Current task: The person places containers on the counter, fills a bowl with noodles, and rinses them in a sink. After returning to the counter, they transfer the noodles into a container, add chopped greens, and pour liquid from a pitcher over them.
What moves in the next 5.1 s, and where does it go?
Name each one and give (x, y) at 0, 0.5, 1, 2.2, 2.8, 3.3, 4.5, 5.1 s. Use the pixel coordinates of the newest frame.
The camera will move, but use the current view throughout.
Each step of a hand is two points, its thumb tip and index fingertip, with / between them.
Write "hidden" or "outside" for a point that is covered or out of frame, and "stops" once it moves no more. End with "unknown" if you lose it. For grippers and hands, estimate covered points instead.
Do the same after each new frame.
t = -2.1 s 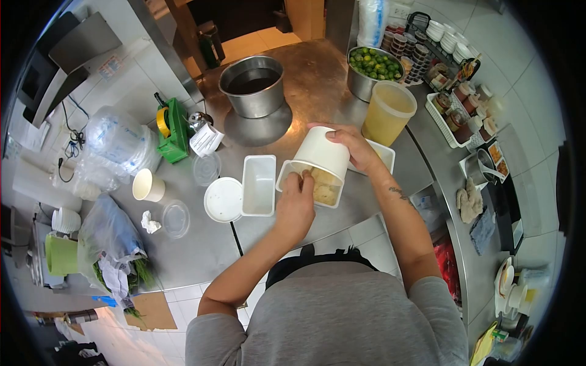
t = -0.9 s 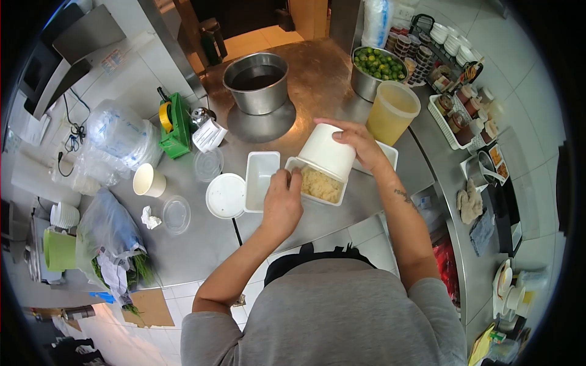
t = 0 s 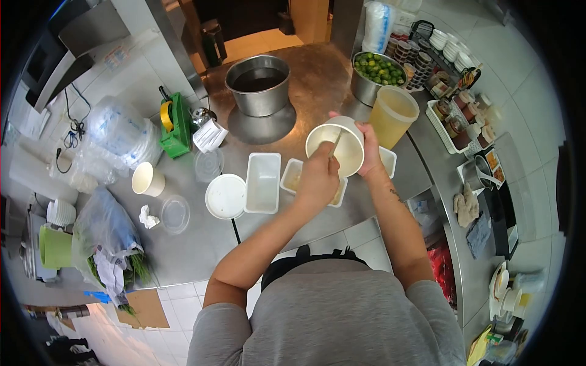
white round paper tub: (336, 145) (330, 152) (331, 152) (340, 146) (275, 140) (180, 173) (220, 186) (220, 186)
metal spoon: (336, 143) (319, 156) (318, 154) (300, 177) (289, 189) stops
white rectangular container of minced garlic: (311, 182) (311, 182) (311, 182) (311, 182) (311, 182) (310, 183) (531, 220) (514, 213)
left hand: (331, 161)/(333, 148) (307, 177)/(311, 157) (309, 178)/(312, 157) (289, 195)/(296, 180) (247, 136)/(245, 125) (164, 177)/(156, 180) (522, 226)/(529, 202) (510, 225)/(515, 202)
right hand: (358, 122)/(330, 114) (342, 124)/(324, 126) (342, 127)/(323, 127) (352, 119)/(334, 116) (322, 128)/(300, 132) (316, 203)/(318, 166) (502, 275)/(506, 270) (498, 274)/(500, 268)

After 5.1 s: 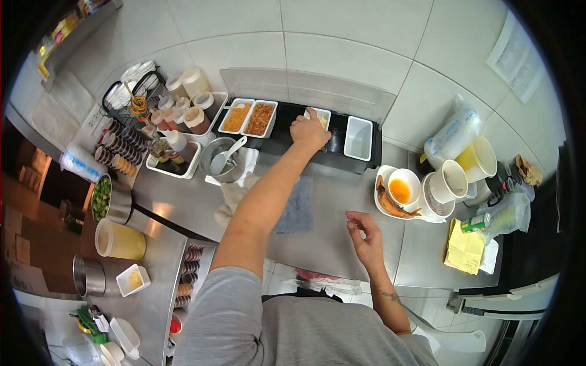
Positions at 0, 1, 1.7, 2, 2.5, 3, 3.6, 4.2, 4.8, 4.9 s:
white rectangular container of yellow noodle-like shreds: (134, 280) (134, 280) (142, 278) (189, 296) outside outside hidden hidden hidden hidden
left hand: (331, 136)/(309, 107) (172, 260)/(171, 246) (142, 292)/(142, 289) (185, 313)/(188, 312) outside outside unknown
right hand: (351, 225)/(350, 215) (296, 207)/(298, 199) (302, 357)/(306, 357) (310, 365)/(315, 358) outside outside unknown

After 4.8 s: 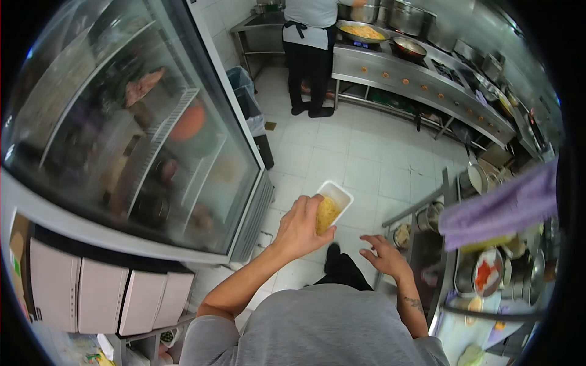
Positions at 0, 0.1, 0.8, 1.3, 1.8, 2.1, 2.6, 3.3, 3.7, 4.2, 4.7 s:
white rectangular container of yellow noodle-like shreds: (329, 207) (318, 156) (245, 43) (245, 25) (258, 12) (272, 6) (269, 9) (272, 3) (274, 7) (268, 8) (268, 7)
left hand: (329, 228)/(319, 198) (323, 179)/(309, 154) (250, 52)/(236, 50) (251, 31)/(241, 28) (264, 15)/(256, 13) (277, 8)/(271, 5) (274, 11)/(268, 9) (274, 7)/(273, 4) (274, 9)/(276, 7) (265, 5)/(266, 5) (264, 4)/(266, 4)
right hand: (363, 251)/(364, 238) (365, 224)/(366, 215) (290, 52)/(288, 51) (279, 27)/(278, 23) (264, 16)/(262, 20) (268, 14)/(270, 19) (281, 16)/(282, 20) (277, 6)/(276, 8) (280, 8)/(279, 11) (273, 8)/(274, 11) (273, 7)/(273, 10)

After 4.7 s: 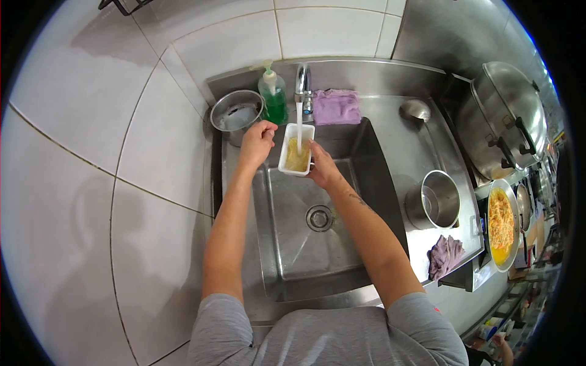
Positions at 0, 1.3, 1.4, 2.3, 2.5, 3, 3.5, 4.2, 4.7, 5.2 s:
white rectangular container of yellow noodle-like shreds: (297, 150) (336, 209) (337, 205) (301, 154) (301, 154) (353, 203) (440, 259) (475, 365) outside hidden
left hand: (271, 131)/(275, 128) (352, 200)/(351, 190) (343, 196)/(341, 189) (290, 152)/(297, 151) (279, 133)/(283, 131) (291, 108)/(290, 108) (319, 170)/(323, 167) outside unknown
right hand: (311, 140)/(303, 141) (323, 195)/(334, 188) (318, 190)/(329, 185) (313, 147)/(307, 146) (314, 147)/(307, 145) (370, 193)/(358, 189) (460, 257)/(444, 246) outside/(479, 362) unknown

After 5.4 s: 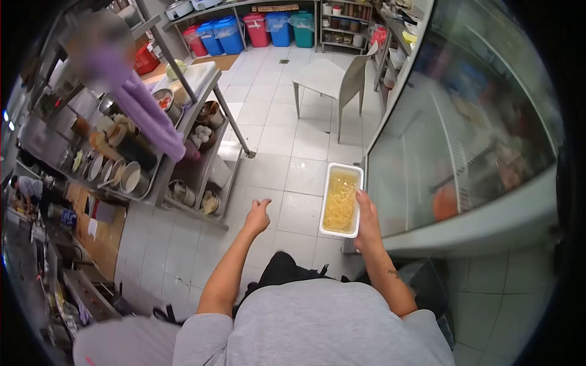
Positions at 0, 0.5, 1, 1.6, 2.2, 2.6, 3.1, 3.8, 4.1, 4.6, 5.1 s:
white rectangular container of yellow noodle-like shreds: (342, 199) (306, 80) (291, 30) (296, 9) (326, 1) (348, 0) (374, 3) (398, 7) (406, 9) (406, 11) (399, 9)
left hand: (263, 212)/(268, 204) (247, 99)/(249, 100) (239, 64)/(241, 65) (274, 37)/(275, 38) (272, 48)/(271, 50) (338, 11)/(339, 11) (377, 4)/(380, 4) (397, 6)/(397, 7) (405, 8)/(405, 9) (389, 11)/(393, 12) (395, 5)/(396, 7)
right hand: (358, 192)/(347, 189) (316, 72)/(309, 78) (296, 24)/(293, 29) (300, 6)/(298, 9) outside/(329, 1) outside/(352, 2) (377, 1)/(377, 4) (400, 7)/(401, 9) (407, 8)/(410, 12) (406, 10)/(409, 12) (400, 8)/(403, 10)

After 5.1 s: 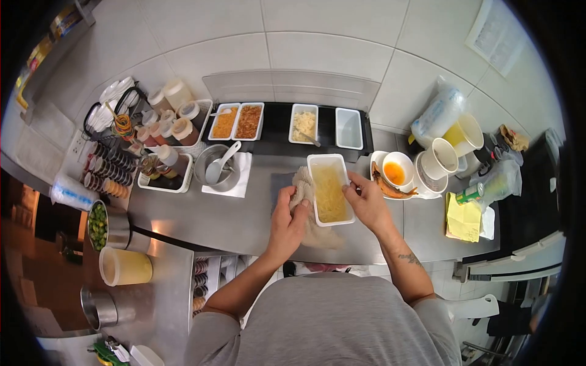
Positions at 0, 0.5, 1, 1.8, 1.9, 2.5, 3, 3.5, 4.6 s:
white rectangular container of minced garlic: (304, 124) (304, 124) (296, 121) (287, 120) (288, 120) (300, 122) (300, 123) (300, 123) hidden
white rectangular container of yellow noodle-like shreds: (331, 189) (373, 198) (340, 134) (316, 124) (314, 125) (326, 126) (326, 126) (326, 126) hidden
beige cloth: (309, 209) (333, 203) (333, 203) (333, 203) (333, 203) (333, 203) (333, 203) (335, 191) hidden
left hand: (305, 202)/(299, 191) (317, 153)/(314, 147) (280, 127)/(277, 127) (276, 129)/(273, 124) (276, 129)/(273, 124) (286, 130)/(285, 126) (288, 128)/(287, 124) (345, 197)/(350, 186) (408, 325)/(405, 323)
right hand: (344, 188)/(343, 176) (385, 198)/(383, 189) (353, 135)/(350, 130) (328, 124)/(329, 124) (327, 127)/(328, 126) (348, 136)/(348, 124) (347, 155)/(345, 139) (376, 274)/(380, 264) outside

